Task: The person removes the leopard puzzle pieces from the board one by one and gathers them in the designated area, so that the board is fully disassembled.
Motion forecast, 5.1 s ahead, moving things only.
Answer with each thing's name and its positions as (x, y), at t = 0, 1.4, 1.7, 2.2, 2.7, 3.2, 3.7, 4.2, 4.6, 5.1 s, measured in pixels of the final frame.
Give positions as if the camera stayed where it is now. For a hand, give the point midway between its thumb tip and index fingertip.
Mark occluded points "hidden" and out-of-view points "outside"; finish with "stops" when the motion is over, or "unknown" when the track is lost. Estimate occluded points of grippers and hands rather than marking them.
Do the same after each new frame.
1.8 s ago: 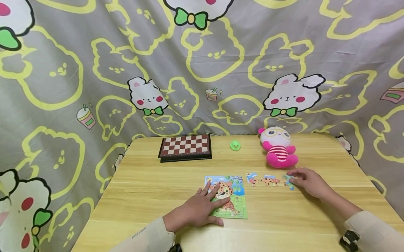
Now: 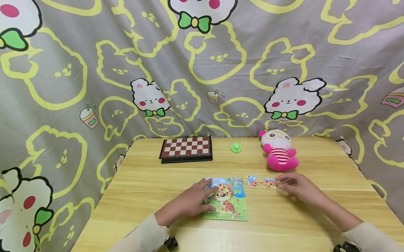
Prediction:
left hand: (218, 200) (210, 217) unknown
right hand: (278, 185) (234, 195) (224, 198) (218, 201) (216, 199) (215, 201) (215, 199) (216, 196) stops

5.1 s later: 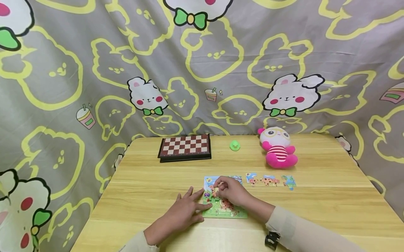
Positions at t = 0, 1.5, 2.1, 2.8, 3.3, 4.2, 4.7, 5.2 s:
puzzle piece with grass and leopard cheek: (213, 193) (235, 194) (249, 195) (255, 195) (255, 196) (255, 196) (258, 195) (258, 195)
right hand: (216, 193) (237, 192) (252, 193) (258, 194) (258, 195) (258, 194) (253, 194) (245, 193)

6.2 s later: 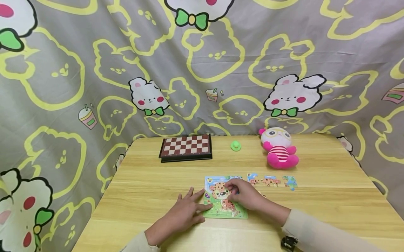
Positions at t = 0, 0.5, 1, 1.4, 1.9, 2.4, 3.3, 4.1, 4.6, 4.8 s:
puzzle piece with leopard nose: (224, 196) (224, 196) (224, 196) (224, 195) (224, 194) (224, 194) (230, 194) (250, 194) (264, 195) (268, 196)
right hand: (226, 194) (225, 196) (225, 197) (225, 195) (224, 194) (225, 193) (233, 190) (251, 191) (265, 193) (270, 193)

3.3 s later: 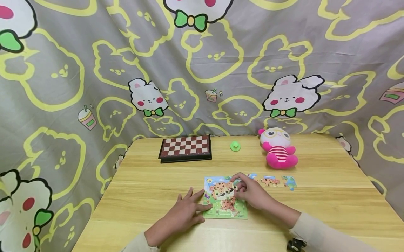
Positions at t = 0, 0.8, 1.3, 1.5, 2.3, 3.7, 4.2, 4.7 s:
puzzle piece with leopard nose: (229, 194) (249, 194) (263, 195) (268, 196) (275, 197) stops
right hand: (233, 190) (250, 191) (265, 193) (269, 193) (276, 193) (276, 195) (275, 195) (272, 193)

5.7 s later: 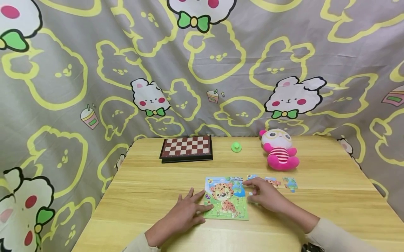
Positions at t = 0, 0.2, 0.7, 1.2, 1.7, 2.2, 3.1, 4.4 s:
puzzle piece with blue pond and grass: (239, 196) (239, 196) (239, 196) (239, 196) (239, 196) (238, 196) (240, 192) (264, 194)
right hand: (246, 193) (240, 195) (234, 199) (234, 201) (234, 201) (235, 200) (235, 194) (261, 192)

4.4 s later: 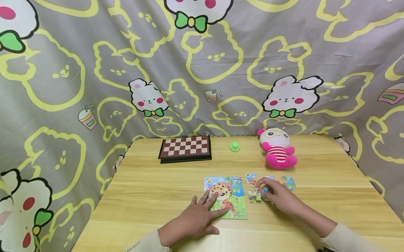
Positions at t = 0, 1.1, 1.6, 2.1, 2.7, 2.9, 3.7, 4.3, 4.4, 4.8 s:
puzzle piece with blue pond and grass: (263, 193) (291, 196) stops
right hand: (259, 191) (290, 194) (292, 196) (291, 197) (291, 196) (291, 196) (290, 195) (280, 194) (277, 194) (264, 194)

